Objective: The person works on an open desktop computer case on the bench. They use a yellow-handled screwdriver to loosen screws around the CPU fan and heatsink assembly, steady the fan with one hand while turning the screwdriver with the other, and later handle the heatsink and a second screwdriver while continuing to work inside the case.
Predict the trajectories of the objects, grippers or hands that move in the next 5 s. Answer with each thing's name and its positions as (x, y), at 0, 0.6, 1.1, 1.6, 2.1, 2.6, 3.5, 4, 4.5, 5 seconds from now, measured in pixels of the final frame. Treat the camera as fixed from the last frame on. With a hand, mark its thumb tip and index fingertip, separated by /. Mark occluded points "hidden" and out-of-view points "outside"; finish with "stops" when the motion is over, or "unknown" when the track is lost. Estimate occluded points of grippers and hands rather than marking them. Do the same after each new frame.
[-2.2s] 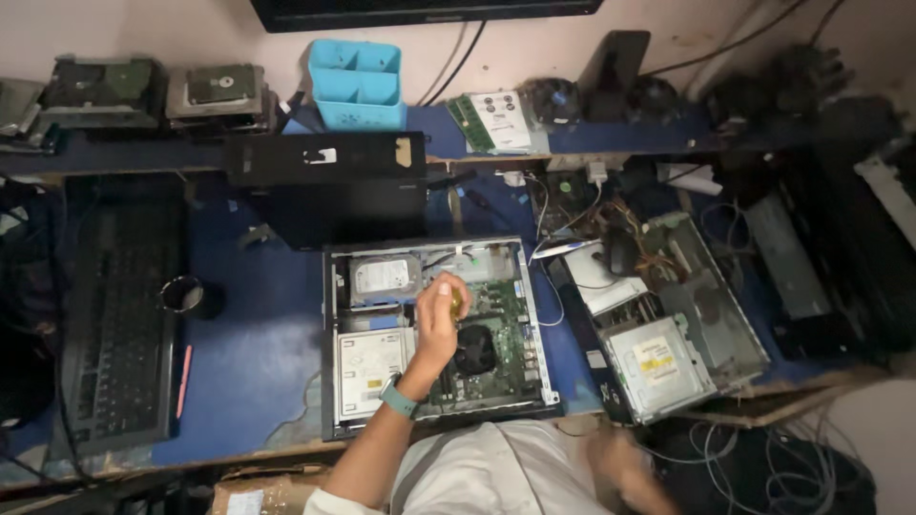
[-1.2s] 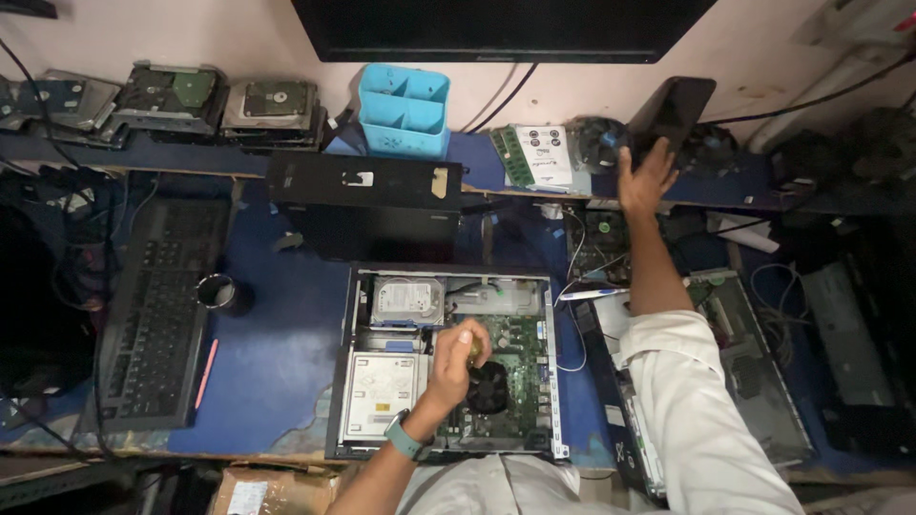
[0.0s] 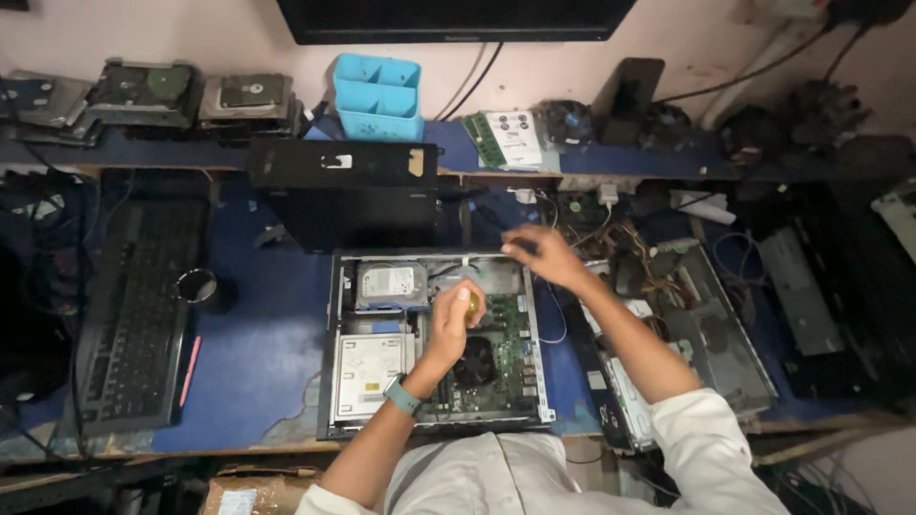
yellow-handled screwdriver: (471, 305) (476, 314) (489, 335) (479, 312) (488, 316) (478, 307) hidden hidden hidden (458, 319)
left hand: (464, 289)/(476, 312) (470, 311)/(480, 333) (480, 324)/(490, 342) (498, 312)/(488, 317) (506, 325)/(505, 297) (492, 318)/(501, 287) (479, 301)/(474, 281) (490, 310)/(486, 288) (489, 314)/(486, 298) (482, 317)/(456, 294)
right hand: (504, 242)/(505, 231) (607, 112)/(672, 87) (596, 112)/(666, 89) (545, 208)/(542, 184) (494, 320)/(485, 299) (478, 320)/(472, 296) (405, 294)/(447, 315) (435, 283)/(463, 307) (438, 289)/(468, 315) (430, 308)/(452, 324)

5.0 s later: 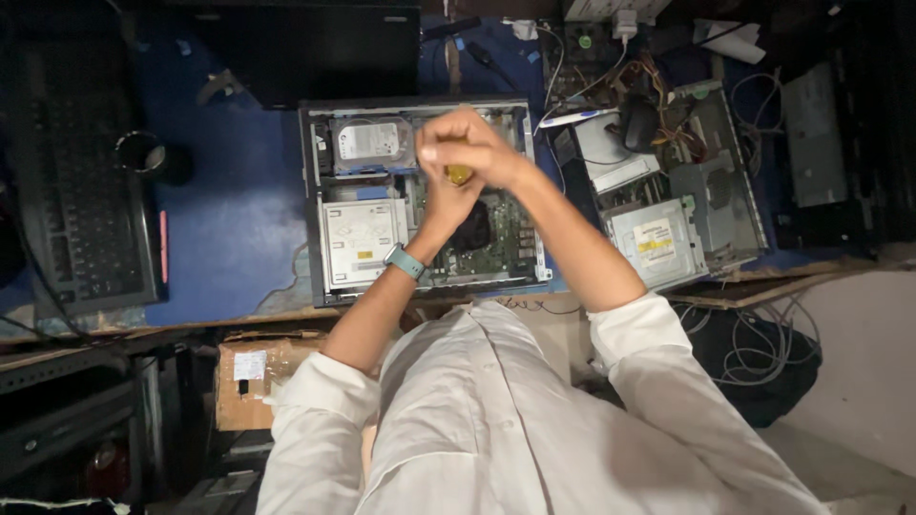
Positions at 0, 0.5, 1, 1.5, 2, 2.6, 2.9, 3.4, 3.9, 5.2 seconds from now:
left hand: (482, 171)/(452, 147) (490, 173)/(487, 171) (489, 175)/(478, 150) (484, 178)/(477, 167) (483, 180)/(475, 167) (482, 183)/(457, 158) (481, 188)/(474, 169) (479, 181)/(464, 164) (483, 180)/(478, 180) (480, 183)/(470, 169)
right hand: (429, 156)/(454, 174) (470, 119)/(477, 158) (451, 150)/(482, 170) (458, 124)/(470, 163) (429, 158)/(468, 180) (451, 168)/(461, 188) (443, 158)/(476, 189) (443, 163)/(461, 186) (481, 131)/(477, 176) (442, 177)/(469, 189)

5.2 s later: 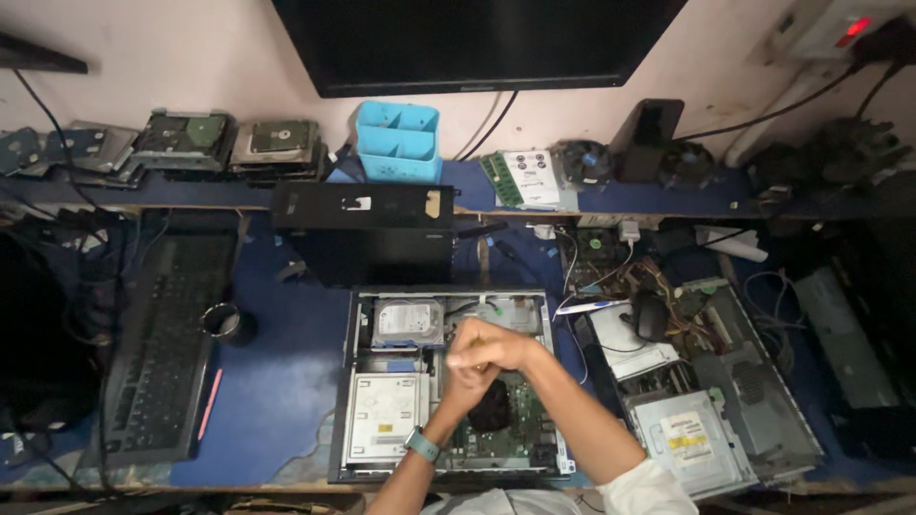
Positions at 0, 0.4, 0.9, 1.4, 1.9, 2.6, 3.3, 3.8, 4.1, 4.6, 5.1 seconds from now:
yellow-handled screwdriver: hidden hidden (480, 361) hidden hidden hidden hidden (501, 349) (517, 347) (576, 383) (578, 426)
left hand: (499, 361)/(491, 348) (512, 367)/(510, 366) (509, 357)/(497, 332) (506, 359)/(510, 349) (514, 363)/(516, 354) (512, 387)/(512, 365) (511, 387)/(512, 369) (482, 411)/(473, 387) (479, 403)/(476, 385) stops
right hand: (455, 363)/(480, 374) (498, 323)/(502, 357) (447, 347)/(463, 365) (471, 334)/(478, 365) (472, 334)/(494, 369) (465, 338)/(496, 367) (454, 360)/(483, 384) (490, 319)/(504, 352) (522, 304)/(537, 344) (617, 344)/(629, 393) (610, 406)/(621, 453)

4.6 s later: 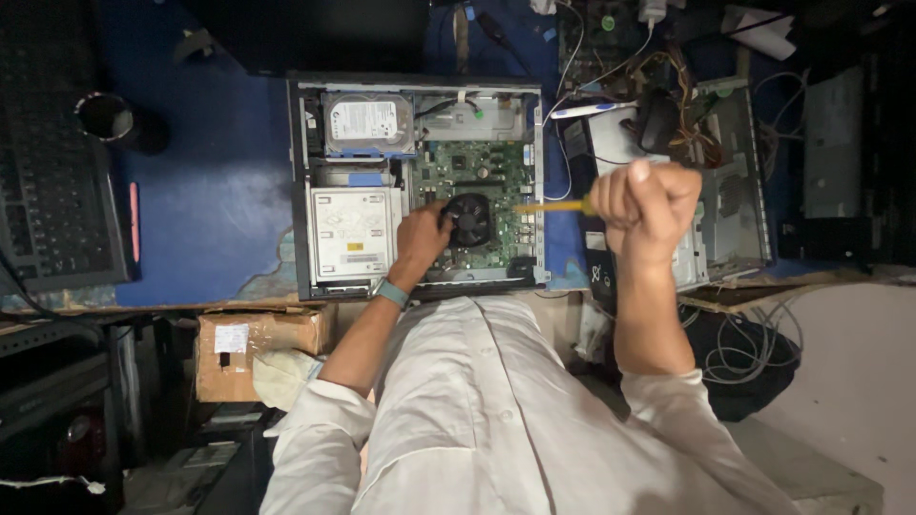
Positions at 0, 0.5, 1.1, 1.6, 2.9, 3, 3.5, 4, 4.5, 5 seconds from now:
yellow-handled screwdriver: (584, 206) (575, 251) (565, 258) (560, 254) (586, 243) (579, 250) (567, 245) (557, 241) (546, 237) (535, 270)
left hand: (450, 217)/(449, 201) (448, 216)/(448, 197) (448, 216)/(449, 197) (448, 216)/(450, 198) (592, 265)/(590, 232) (593, 265)/(601, 229) (564, 278)/(581, 243) (542, 272)/(554, 250) (546, 261)/(549, 239) (532, 276)/(529, 268)
right hand: (649, 161)/(644, 219) (619, 232)/(616, 277) (602, 243)/(604, 286) (597, 235)/(598, 280) (556, 238)/(589, 226) (550, 246)/(581, 235) (555, 262)/(571, 274) (539, 275)/(535, 275) (520, 228)/(527, 233) (526, 295)/(520, 296)

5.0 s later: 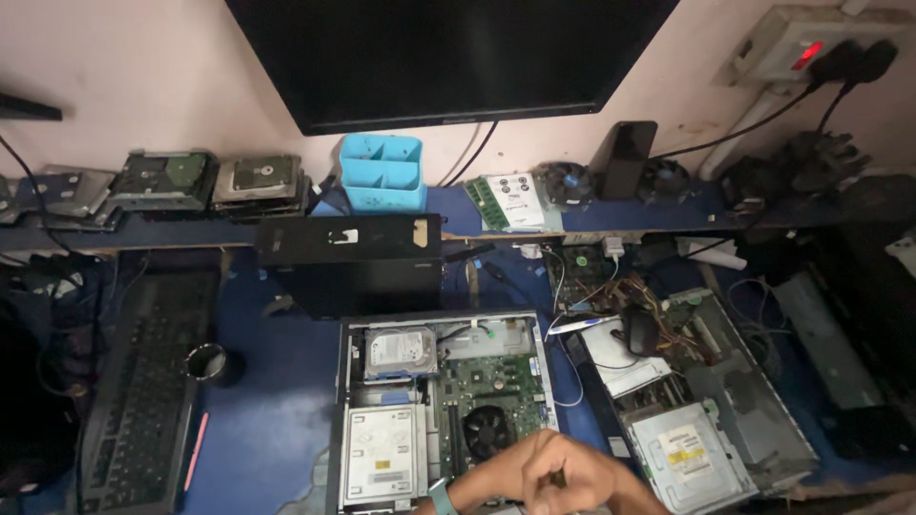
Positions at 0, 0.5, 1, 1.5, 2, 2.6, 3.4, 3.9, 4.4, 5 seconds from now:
yellow-handled screwdriver: (555, 479) (543, 451) (559, 457) (554, 458) (550, 448) (552, 439) (554, 453) (555, 442) (549, 437) (542, 430)
left hand: (558, 488)/(554, 478) (564, 456)/(568, 436) (563, 458)/(576, 430) (555, 456)/(566, 442) (553, 457)/(563, 440) (560, 471)/(573, 444) (558, 474)/(571, 451) (565, 451)/(572, 440) (559, 458)/(565, 435) (568, 455)/(569, 431)
right hand: (542, 506)/(539, 508) (526, 462)/(528, 456) (551, 427)/(557, 450) (529, 462)/(549, 466) (537, 464)/(547, 463) (532, 460)/(548, 459) (540, 477)/(564, 473) (538, 431)/(548, 446) (535, 428)/(542, 447) (540, 453)/(528, 425)

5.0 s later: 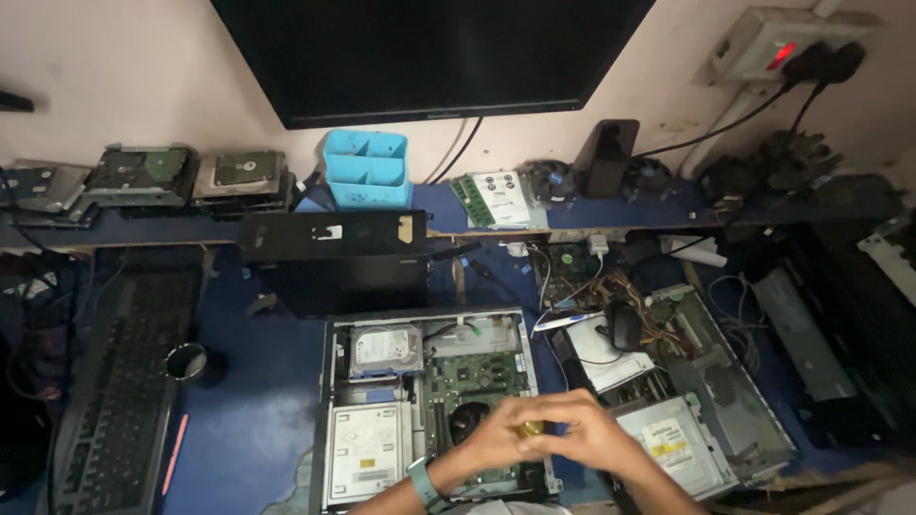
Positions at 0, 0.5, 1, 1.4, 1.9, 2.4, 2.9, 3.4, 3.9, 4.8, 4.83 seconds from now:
yellow-handled screwdriver: (528, 426) (539, 425) (544, 447) (549, 447) (554, 447) (561, 447) (558, 452) (520, 448) (531, 442) (547, 469) (552, 464)
left hand: (554, 451)/(555, 427) (560, 458)/(563, 438) (564, 469)/(570, 458) (565, 450)/(558, 437) (577, 467)/(579, 447) (589, 474)/(596, 467) (580, 495)/(582, 481) (487, 471)/(502, 391) (486, 466)/(505, 414) stops
right hand: (525, 448)/(513, 420) (558, 442)/(558, 427) (573, 463)/(565, 442) (567, 453)/(549, 435) (574, 456)/(564, 438) (604, 458)/(582, 436) (590, 476)/(555, 451) (501, 454)/(514, 464) (506, 442)/(533, 460) (544, 461)/(577, 466) (549, 452)/(584, 465)

